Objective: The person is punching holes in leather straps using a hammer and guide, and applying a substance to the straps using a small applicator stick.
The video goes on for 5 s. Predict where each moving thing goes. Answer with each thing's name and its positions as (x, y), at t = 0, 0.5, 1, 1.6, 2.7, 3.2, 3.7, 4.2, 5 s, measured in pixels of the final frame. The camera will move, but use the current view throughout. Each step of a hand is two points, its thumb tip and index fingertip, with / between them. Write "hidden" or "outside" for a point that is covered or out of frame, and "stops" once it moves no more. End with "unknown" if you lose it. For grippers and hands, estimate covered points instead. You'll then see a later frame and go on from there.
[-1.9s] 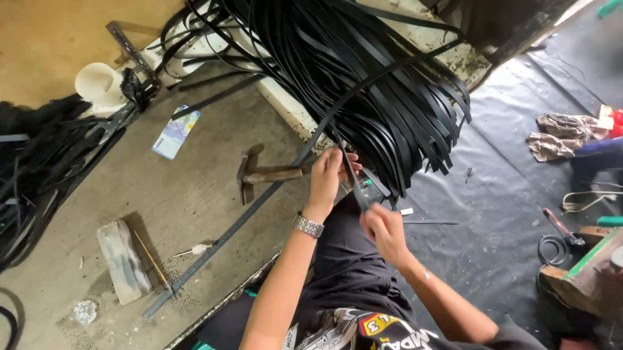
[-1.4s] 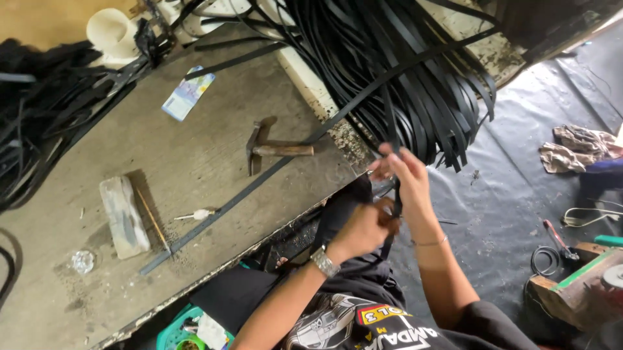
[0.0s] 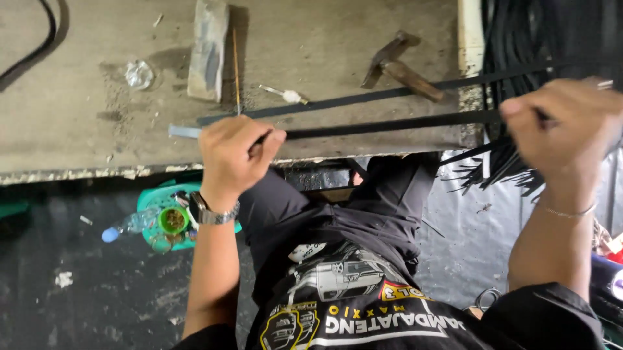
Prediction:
plain black leather strap: (399, 124) (364, 115) (371, 111) (383, 110) (356, 113) (358, 112) (365, 109) (356, 111) (367, 111)
perforated black leather guide strap: (399, 92) (399, 92) (399, 92) (399, 92) (399, 92) (399, 92) (354, 103) (349, 112) (346, 110)
left hand: (280, 128)/(272, 134) (282, 125)/(273, 133) (284, 120)/(279, 120) (282, 119)/(281, 116) (240, 144)/(243, 137) (284, 126)/(291, 120) (281, 113)/(282, 100) (281, 112)/(285, 105) (264, 111)/(281, 112)

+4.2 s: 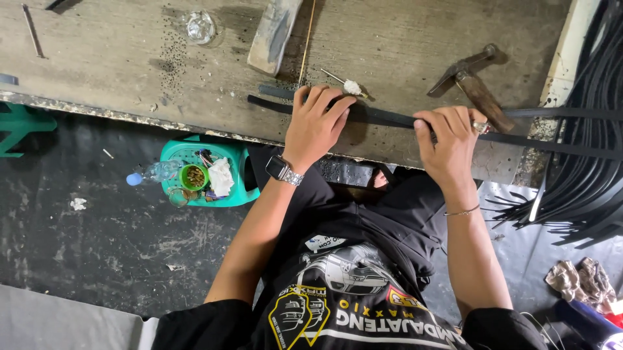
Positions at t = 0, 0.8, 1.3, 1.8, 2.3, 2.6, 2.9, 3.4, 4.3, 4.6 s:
plain black leather strap: (428, 125) (439, 129) (433, 129) (433, 126) (430, 126) (429, 127) (428, 127) (431, 126) (462, 134) (455, 134)
perforated black leather guide strap: (394, 118) (393, 119) (392, 121) (395, 120) (394, 120) (392, 120) (392, 120) (395, 120) (404, 126) (402, 128)
left hand: (348, 104)/(355, 98) (335, 100)/(351, 106) (349, 116)/(345, 110) (349, 115)/(344, 111) (350, 115)/(344, 110) (350, 114)/(344, 110) (350, 114)/(344, 110) (352, 115)/(345, 110) stops
right hand: (417, 118)/(415, 118) (401, 127)/(407, 108) (405, 125)/(411, 107) (409, 123)/(411, 113) (410, 123)/(413, 111) (412, 122)/(412, 113) (411, 122)/(413, 113) (412, 123)/(413, 115) stops

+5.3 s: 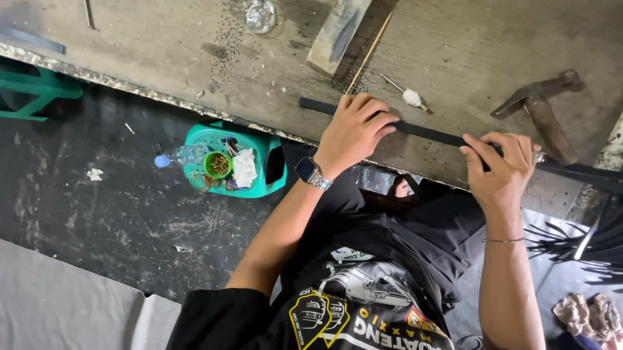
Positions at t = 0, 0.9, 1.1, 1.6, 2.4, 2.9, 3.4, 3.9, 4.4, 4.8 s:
plain black leather strap: (467, 145) (471, 145) (470, 144) (485, 149) (498, 153) (487, 150) (491, 152) (489, 152) (487, 147) (467, 140)
perforated black leather guide strap: (438, 136) (441, 136) (440, 135) (459, 142) (488, 147) (452, 140) (484, 148) (479, 147) (423, 130) (446, 133)
thin wooden applicator stick: (369, 53) (369, 53) (369, 53) (369, 53) (442, 69) (503, 138) (434, 160) (424, 156) (438, 131) (433, 86)
left hand: (392, 125)/(395, 117) (392, 124)/(394, 118) (391, 124)/(393, 119) (392, 126)/(388, 125) (391, 129)/(395, 121) (397, 128)/(398, 122) (396, 126)/(400, 118) (370, 124)/(376, 113) (365, 121)/(366, 114) (364, 119)/(364, 112)
right hand: (465, 147)/(465, 139) (465, 146)/(465, 138) (464, 146)/(465, 137) (380, 101)/(388, 104) (433, 89)/(456, 47) (498, 138)/(484, 133) (431, 134)/(425, 129) (423, 142)/(417, 137) (429, 132)/(427, 114) (395, 97)/(386, 105)

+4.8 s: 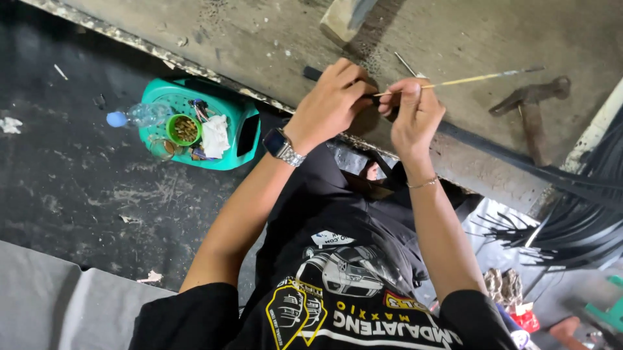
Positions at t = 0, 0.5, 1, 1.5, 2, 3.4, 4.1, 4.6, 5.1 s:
plain black leather strap: (472, 142) (460, 145) (461, 145) (476, 143) (475, 145) (481, 149) (489, 155) stops
perforated black leather guide strap: (453, 131) (450, 138) (451, 137) (454, 132) (446, 132) (458, 139) (468, 144) (464, 143) (477, 146)
thin wooden applicator stick: (458, 82) (455, 93) (450, 103) (445, 100) (415, 110) (443, 118) (458, 124) (427, 130) (469, 129)
left hand: (370, 102)/(371, 94) (375, 102)/(360, 102) (376, 102)/(366, 100) (373, 102)/(372, 97) (376, 101)/(374, 97) (380, 104)/(382, 100) (381, 107)/(384, 102) (380, 108)/(383, 104) (386, 106)/(388, 105)
right hand: (411, 84)/(396, 91) (417, 90)/(396, 100) (415, 94)/(395, 102) (399, 92)/(388, 103) (378, 98)/(378, 106) (403, 105)/(391, 110) (417, 112)/(403, 119) (395, 114)/(394, 121) (431, 116)/(414, 124)

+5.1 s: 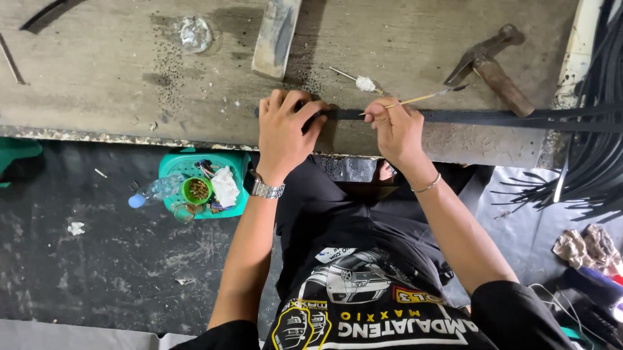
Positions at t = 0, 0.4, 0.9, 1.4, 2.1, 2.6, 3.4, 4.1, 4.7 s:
plain black leather strap: (443, 118) (445, 117) (445, 117) (456, 117) (446, 118) (450, 119) (449, 119) (459, 115) (453, 118)
perforated black leather guide strap: (428, 115) (431, 115) (426, 114) (446, 114) (440, 114) (441, 116) (440, 116) (456, 112) (445, 115)
thin wooden applicator stick: (412, 101) (407, 106) (380, 115) (433, 101) (431, 102) (427, 104) (419, 111) (448, 95) (414, 121)
left hand: (327, 110)/(329, 109) (328, 112)/(329, 108) (328, 113)/(330, 108) (326, 110)/(328, 107) (324, 110)/(326, 104) (339, 113)/(335, 102) (369, 111)/(369, 106) stops
right hand: (375, 102)/(367, 115) (366, 108)/(361, 117) (351, 111)/(358, 118) (396, 102)/(384, 112) (390, 105)/(377, 113) (388, 105)/(376, 113) (380, 109)/(374, 115) (407, 99)/(394, 112) (384, 111)/(384, 119)

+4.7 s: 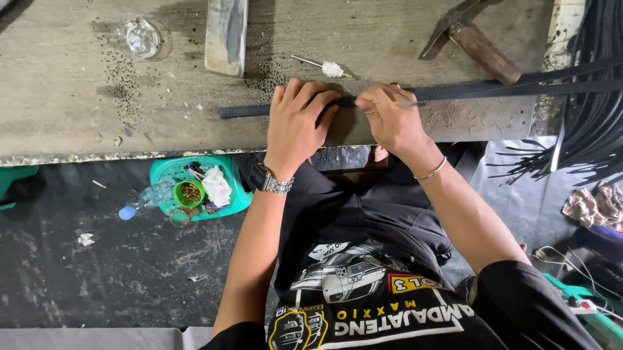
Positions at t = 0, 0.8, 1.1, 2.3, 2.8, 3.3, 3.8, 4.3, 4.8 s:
plain black leather strap: (433, 95) (449, 92) (442, 92) (460, 91) (456, 92) (477, 89) (470, 91) stops
perforated black leather guide strap: (423, 93) (442, 90) (435, 90) (452, 88) (446, 89) (472, 86) (466, 88) (421, 92) (412, 95)
thin wooden applicator stick: (391, 103) (428, 84) (404, 102) (442, 71) (413, 102) (475, 70) (438, 92) (458, 109) (447, 127)
left hand: (341, 98)/(340, 94) (342, 98)/(342, 93) (341, 98)/(342, 93) (382, 95)/(383, 87) (382, 96)/(381, 87) (386, 95)/(388, 87) stops
right hand: (356, 97)/(359, 105) (380, 88)/(372, 99) (370, 95)/(372, 102) (400, 80)/(391, 91) (384, 92)/(383, 98) (429, 77)/(415, 92) (410, 86)/(405, 97) (438, 90)/(429, 89) (419, 97)/(421, 92)

